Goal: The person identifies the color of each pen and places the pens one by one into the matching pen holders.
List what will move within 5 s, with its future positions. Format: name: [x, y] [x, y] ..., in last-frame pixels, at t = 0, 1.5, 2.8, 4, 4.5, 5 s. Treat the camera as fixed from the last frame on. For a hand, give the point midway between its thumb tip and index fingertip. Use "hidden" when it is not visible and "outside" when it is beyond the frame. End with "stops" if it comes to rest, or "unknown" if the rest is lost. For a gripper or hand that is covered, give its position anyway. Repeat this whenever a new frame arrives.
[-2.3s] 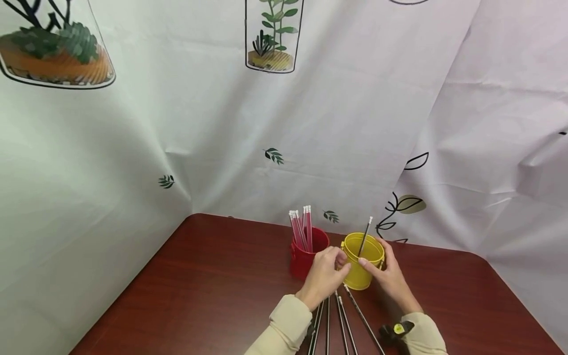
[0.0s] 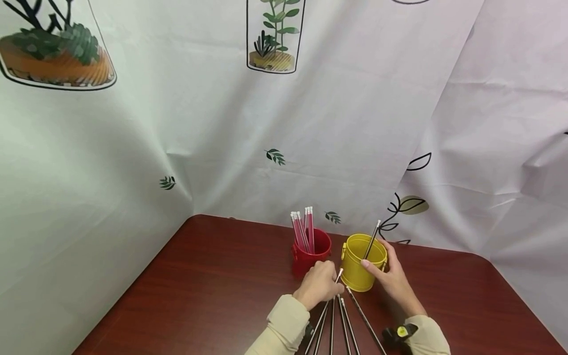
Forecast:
black pencil with white eraser: [323, 312] [339, 274] [345, 265] [360, 222] [360, 228] [362, 233]
left hand: [335, 291] [346, 262] [350, 247] [364, 206] [363, 217] [361, 235]

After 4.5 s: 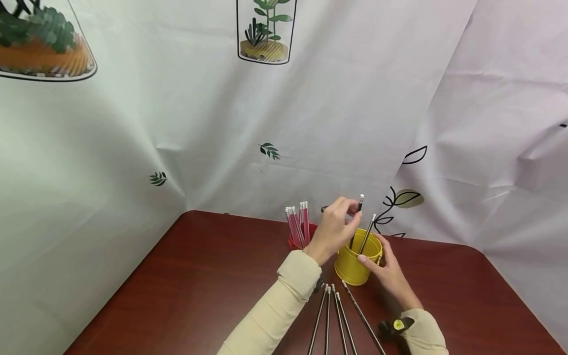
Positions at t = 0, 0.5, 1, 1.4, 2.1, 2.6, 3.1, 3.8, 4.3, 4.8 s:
black pencil with white eraser: [356, 224] [357, 229] [355, 235] [356, 240] [379, 243] stops
black pencil with white eraser: [318, 319] [318, 319] [318, 319] [318, 319] [318, 319] [316, 327] [318, 314] [329, 286] [340, 266] [342, 260]
left hand: [359, 213] [357, 231] [355, 239] [348, 244] [328, 301] [324, 303] [325, 304] [337, 282] [344, 253] [344, 245]

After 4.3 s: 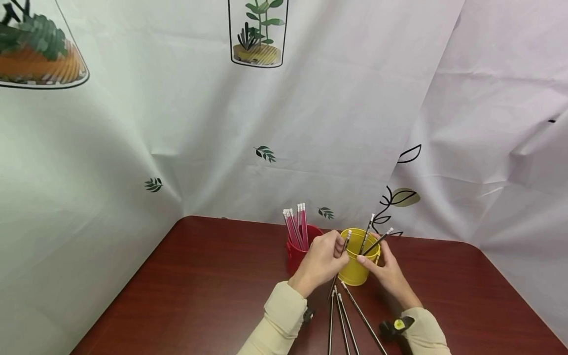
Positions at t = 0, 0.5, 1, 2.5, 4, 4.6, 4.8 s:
black pencil with white eraser: [339, 266] [340, 260] [345, 255] [354, 223] [346, 230] stops
left hand: [342, 253] [342, 246] [346, 242] [356, 217] [342, 268] [331, 306] [330, 307]

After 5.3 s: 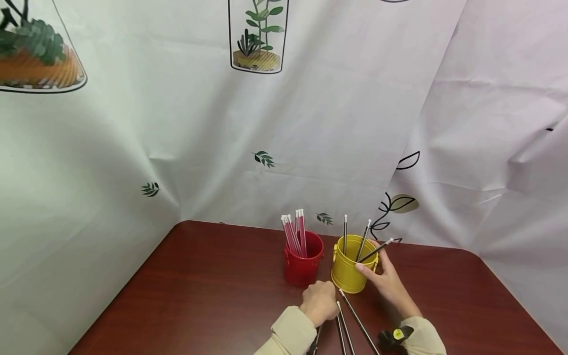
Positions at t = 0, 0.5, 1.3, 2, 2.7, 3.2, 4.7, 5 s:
black pencil with white eraser: [319, 333] [321, 324] [331, 294] [334, 276] [345, 244] [354, 220] [349, 237] [347, 238]
left hand: [329, 311] [330, 294] [333, 269] [336, 256] [346, 227] [357, 203] [347, 243] [346, 243]

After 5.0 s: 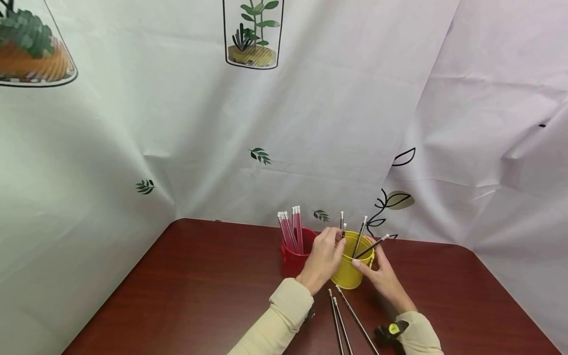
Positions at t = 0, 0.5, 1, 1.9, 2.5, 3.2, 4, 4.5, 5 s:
black pencil with white eraser: [335, 322] [335, 322] [335, 322] [327, 331] [328, 315] [330, 286] [332, 268] [334, 263] [340, 242]
left hand: [342, 240] [335, 256] [330, 294] [332, 306] [336, 293] [336, 262] [335, 253] [337, 248] [343, 226]

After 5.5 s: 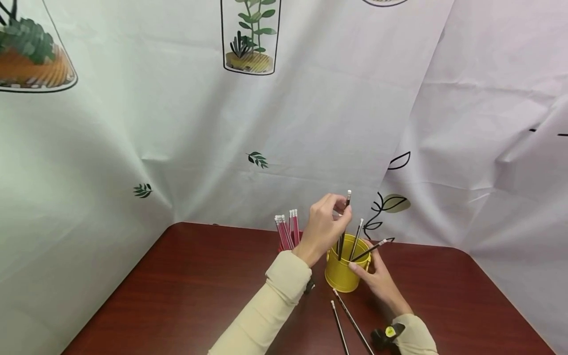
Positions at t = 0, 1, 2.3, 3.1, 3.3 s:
left hand: [347, 207] [348, 220] [335, 252] [336, 306] [336, 312]

